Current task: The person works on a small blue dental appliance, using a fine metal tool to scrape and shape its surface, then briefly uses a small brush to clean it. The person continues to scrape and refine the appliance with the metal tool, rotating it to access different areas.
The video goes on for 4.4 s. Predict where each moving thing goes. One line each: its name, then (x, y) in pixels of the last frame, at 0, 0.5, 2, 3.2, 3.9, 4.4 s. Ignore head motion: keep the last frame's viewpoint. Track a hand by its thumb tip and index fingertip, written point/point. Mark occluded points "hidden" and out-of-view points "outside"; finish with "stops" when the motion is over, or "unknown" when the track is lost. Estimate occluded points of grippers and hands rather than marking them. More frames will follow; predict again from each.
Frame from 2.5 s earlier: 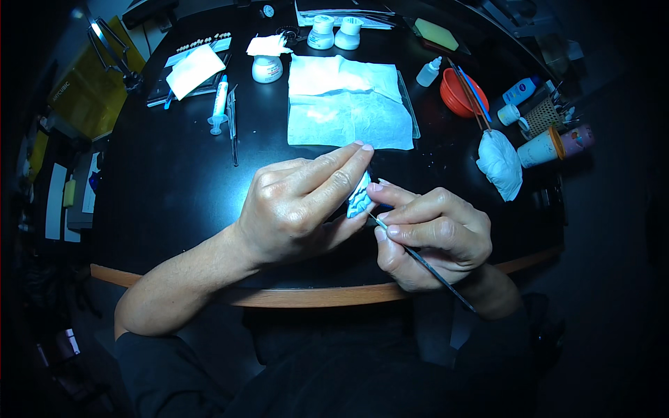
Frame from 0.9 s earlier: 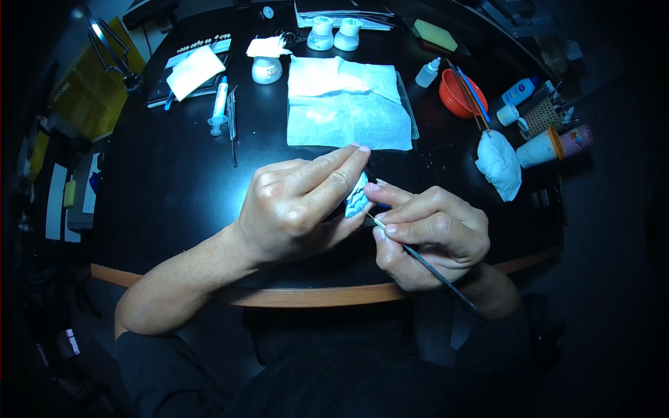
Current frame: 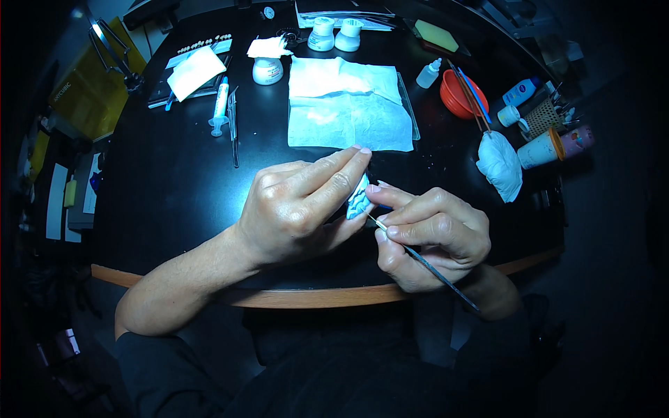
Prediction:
blue dental cast model: (359, 198) (361, 198) (357, 192) (313, 121) (295, 120) (301, 119)
metal scalpel: (423, 262) (425, 263) (417, 262) (422, 184) (407, 161) (383, 152)
blue toothbrush: (398, 201) (398, 201) (398, 201) (398, 201) (417, 183) (377, 145)
left hand: (350, 203)/(371, 154) (351, 204)/(372, 155) (356, 205)/(374, 158) (319, 127)/(327, 101) (307, 127)/(307, 109) (297, 129)/(311, 117)
right hand: (385, 230)/(388, 230) (383, 233)/(388, 232) (374, 233)/(384, 229) (416, 181)/(404, 178) (407, 187)/(409, 178) (379, 157)/(377, 150)

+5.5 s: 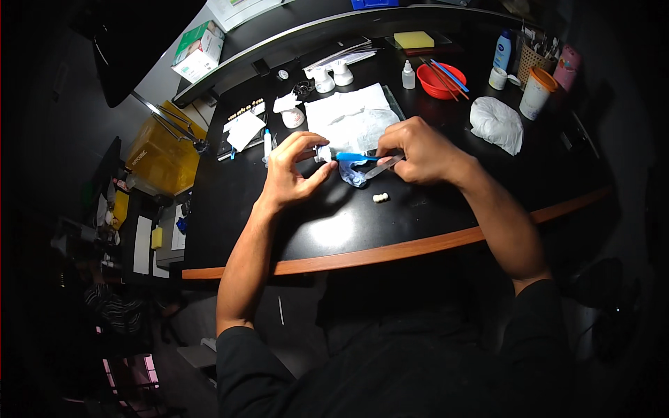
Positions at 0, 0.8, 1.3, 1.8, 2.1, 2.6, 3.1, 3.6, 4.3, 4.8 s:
blue dental cast model: (323, 154) (320, 164) (319, 162) (319, 160) (318, 158) (328, 162) (331, 163) (337, 167) (338, 165) (337, 151)
metal scalpel: (387, 165) (398, 155) (392, 159) (411, 142) (407, 138) (405, 153) (386, 172) (384, 174) (388, 174) (392, 170)
blue toothbrush: (370, 158) (388, 171) stops
left hand: (330, 164)/(326, 142) (324, 179)/(324, 157) (323, 177)/(324, 151) (321, 173)/(324, 145) (320, 170)/(322, 145) (329, 180)/(331, 144) (338, 184)/(323, 142) (350, 194)/(319, 121) (334, 191)/(340, 131) (328, 157)/(341, 139)
right hand: (395, 159)/(384, 154) (388, 155)/(400, 154) (364, 152)/(372, 159) (379, 131)/(384, 157) (376, 125)/(393, 157) (367, 150)/(371, 149) (358, 167)/(364, 162) (353, 171)/(357, 164) (358, 172)/(357, 157) (353, 168)/(360, 155)

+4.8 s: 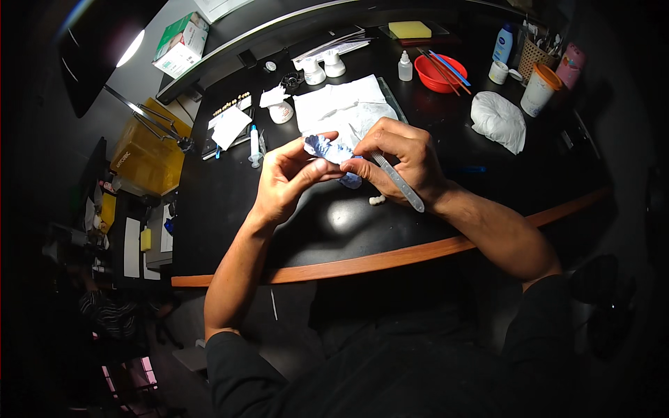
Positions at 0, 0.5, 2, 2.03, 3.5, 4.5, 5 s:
blue dental cast model: (329, 149) (332, 149) (342, 178) stops
metal scalpel: (390, 170) (392, 170) (402, 190) (401, 190) (408, 195) stops
left hand: (319, 156)/(333, 136) (331, 161)/(335, 136) (346, 185)/(350, 159) (345, 184)/(349, 159) (349, 186)/(346, 165) (346, 185)/(356, 162) (345, 184)/(357, 163)
right hand: (348, 168)/(355, 154) (349, 171)/(360, 156) (371, 181)/(366, 173) (370, 182)/(366, 174) (372, 183)/(375, 183) (371, 188)/(370, 186) (374, 191)/(369, 191)

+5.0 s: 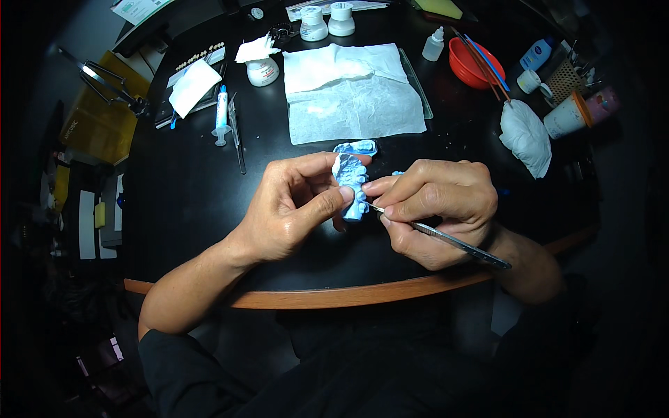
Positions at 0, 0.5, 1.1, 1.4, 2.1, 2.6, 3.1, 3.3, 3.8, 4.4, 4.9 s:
metal scalpel: (439, 234) (434, 235) (432, 240) (432, 235) (436, 241) (440, 242) (448, 222) (446, 220) (438, 226) stops
left hand: (354, 195)/(368, 162) (350, 197)/(367, 167) (347, 197)/(366, 168) (349, 196)/(366, 165) (356, 204)/(365, 166) (356, 204)/(364, 163) (355, 192)/(370, 154) (351, 178)/(373, 158) (348, 182)/(370, 176) (348, 182)/(369, 177) (346, 185)/(368, 172)
right hand: (393, 211)/(391, 215) (389, 213)/(390, 215) (389, 223)/(388, 224) (387, 218)/(394, 220) (392, 210)/(395, 213) (394, 211)/(398, 215) (397, 204)/(403, 206) (397, 205)/(400, 204) (391, 213)/(392, 212) stops

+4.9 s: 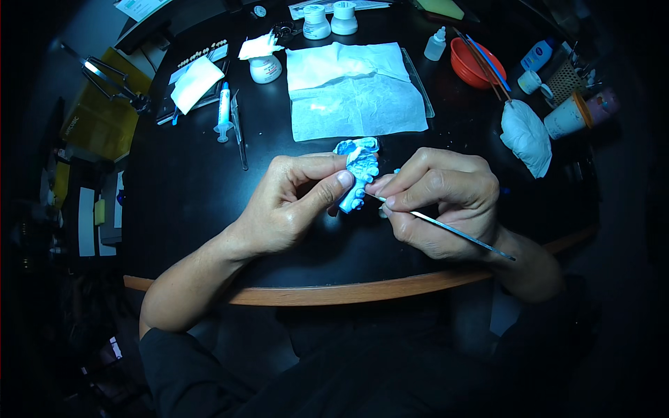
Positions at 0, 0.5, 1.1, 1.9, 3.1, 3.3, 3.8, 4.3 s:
left hand: (348, 180)/(369, 168) (353, 184)/(372, 172) (350, 171)/(372, 181) (352, 179)/(370, 187) (350, 177)/(371, 183) (350, 178)/(365, 184) stops

